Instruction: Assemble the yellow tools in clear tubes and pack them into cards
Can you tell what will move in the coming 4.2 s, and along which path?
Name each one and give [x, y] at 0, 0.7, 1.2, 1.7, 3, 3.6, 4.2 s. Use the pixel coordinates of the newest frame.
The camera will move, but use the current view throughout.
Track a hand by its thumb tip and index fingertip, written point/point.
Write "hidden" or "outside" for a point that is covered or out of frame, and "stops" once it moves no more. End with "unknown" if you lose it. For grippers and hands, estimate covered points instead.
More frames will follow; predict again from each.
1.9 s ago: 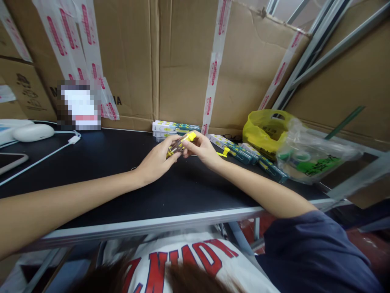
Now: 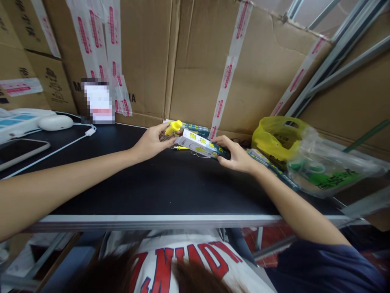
clear tube tool with yellow caps: [170, 130] [183, 155] [180, 151] [171, 156] [180, 163] [180, 165] [181, 151]
long white and green box: [202, 145] [202, 163] [208, 158] [210, 162] [217, 165] [215, 168] [212, 158]
left hand: [180, 139]/[180, 132] [186, 166]/[181, 160] [185, 159]/[183, 154] [180, 164]/[179, 155] [181, 168]/[187, 156] [188, 172]/[192, 156] [164, 151]/[165, 149]
right hand: [219, 158]/[211, 143] [200, 170]/[193, 151] [203, 164]/[198, 151] [203, 167]/[198, 154] [200, 170]/[193, 156] [198, 175]/[192, 162] [205, 163]/[201, 152]

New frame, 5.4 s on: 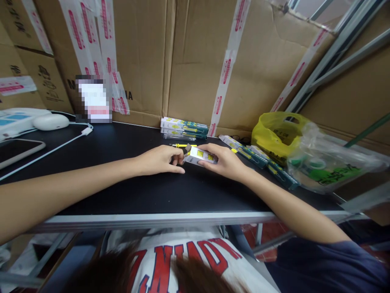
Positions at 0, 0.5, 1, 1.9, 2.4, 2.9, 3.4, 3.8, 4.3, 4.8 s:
left hand: [185, 172]/[179, 165] [179, 162]/[177, 162] [182, 150]/[180, 149] [182, 155]/[178, 156] [184, 154]/[185, 156] [186, 156]/[178, 154] [186, 158]/[187, 159] [186, 155]/[186, 147] [184, 160]/[184, 157] [188, 162]/[184, 158]

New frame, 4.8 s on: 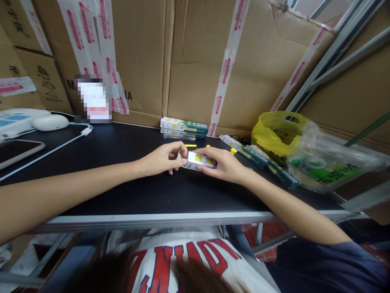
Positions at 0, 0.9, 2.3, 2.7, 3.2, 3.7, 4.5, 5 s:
long white and green box: [208, 163] [208, 161] [208, 166] [207, 172] [200, 162] [184, 151] [185, 154] [186, 144]
left hand: [188, 162]/[184, 158] [190, 156]/[184, 154] [192, 163]/[193, 157] [192, 174]/[190, 166] [186, 156]/[185, 154] [161, 130]/[164, 135] [172, 139]/[170, 138] [167, 128]/[163, 132]
right hand: [199, 168]/[193, 155] [199, 167]/[194, 153] [198, 173]/[191, 158] [197, 181]/[188, 167] [199, 171]/[192, 154] [198, 166]/[202, 157] [197, 165]/[200, 158] [208, 148]/[209, 144]

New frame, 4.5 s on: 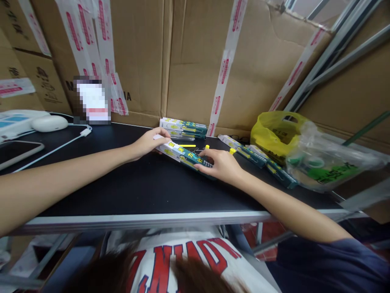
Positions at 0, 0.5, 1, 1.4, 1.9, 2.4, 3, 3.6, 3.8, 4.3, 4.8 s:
long white and green box: [183, 155] [184, 144] [185, 153] [186, 154] [182, 116] [187, 118] stops
yellow rod with metal hook: [186, 146] [186, 146] [186, 146] [186, 146] [186, 146] [186, 146] [186, 146] [186, 146] [186, 146] [187, 151] [188, 156]
left hand: [171, 139]/[168, 138] [166, 129]/[162, 132] [172, 148]/[170, 149] [173, 155]/[172, 149] [170, 120]/[169, 114] [179, 117]/[177, 114] [180, 172]/[182, 154] [251, 255]/[256, 216] outside [188, 161]/[192, 153] [183, 159]/[183, 159]
right hand: [196, 165]/[199, 158] [206, 148]/[207, 144] [205, 157]/[203, 150] [203, 158]/[201, 151] [211, 147]/[211, 131] [203, 157]/[199, 150] [208, 150]/[204, 148] [200, 151]/[197, 148] [193, 147]/[190, 143] [184, 152]/[186, 152] [195, 157]/[197, 157]

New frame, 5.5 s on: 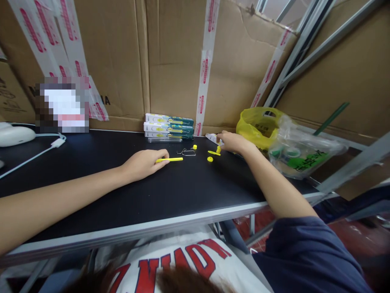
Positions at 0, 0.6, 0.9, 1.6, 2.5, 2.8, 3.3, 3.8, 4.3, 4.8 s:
round yellow ring cap: [210, 160] [210, 160] [210, 160] [198, 158] [185, 156] [185, 155] [185, 155] [184, 158] [181, 157] [170, 163]
yellow T-shaped plastic part: [216, 151] [195, 150] [194, 151] [189, 150] stops
right hand: [221, 150]/[216, 146] [201, 154]/[192, 150] [204, 155]/[197, 152] [201, 161]/[196, 159] [183, 156]/[188, 154] [182, 156]/[189, 153] [182, 154]/[188, 152] [182, 154]/[181, 154] [181, 155]/[183, 155] [176, 169]/[175, 166]

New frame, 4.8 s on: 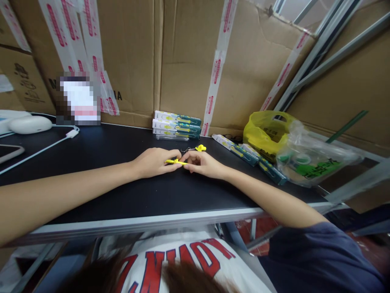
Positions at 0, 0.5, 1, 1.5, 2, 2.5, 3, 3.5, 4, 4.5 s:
yellow rod with metal hook: [177, 162] [177, 163] [179, 160] [179, 160] [179, 160] [179, 159] [180, 160] [177, 149] [174, 153] [173, 150]
round yellow ring cap: [176, 161] [168, 163] hidden hidden hidden hidden hidden hidden hidden hidden
left hand: [179, 165]/[177, 162] [174, 162]/[178, 160] [179, 162]/[179, 162] [178, 162]/[178, 162] [179, 161]/[180, 161] [178, 161]/[179, 161] [178, 161]/[180, 162] [175, 152]/[177, 152] [178, 156]/[168, 161] [176, 154]/[170, 158]
right hand: [184, 167]/[181, 165] [184, 165]/[188, 164] [201, 143]/[202, 146] [192, 152]/[190, 150] [184, 146]/[181, 146] [187, 140]/[183, 140] [191, 148]/[188, 147] [185, 144]/[185, 143] [174, 161]/[179, 158] [178, 150]/[182, 151]

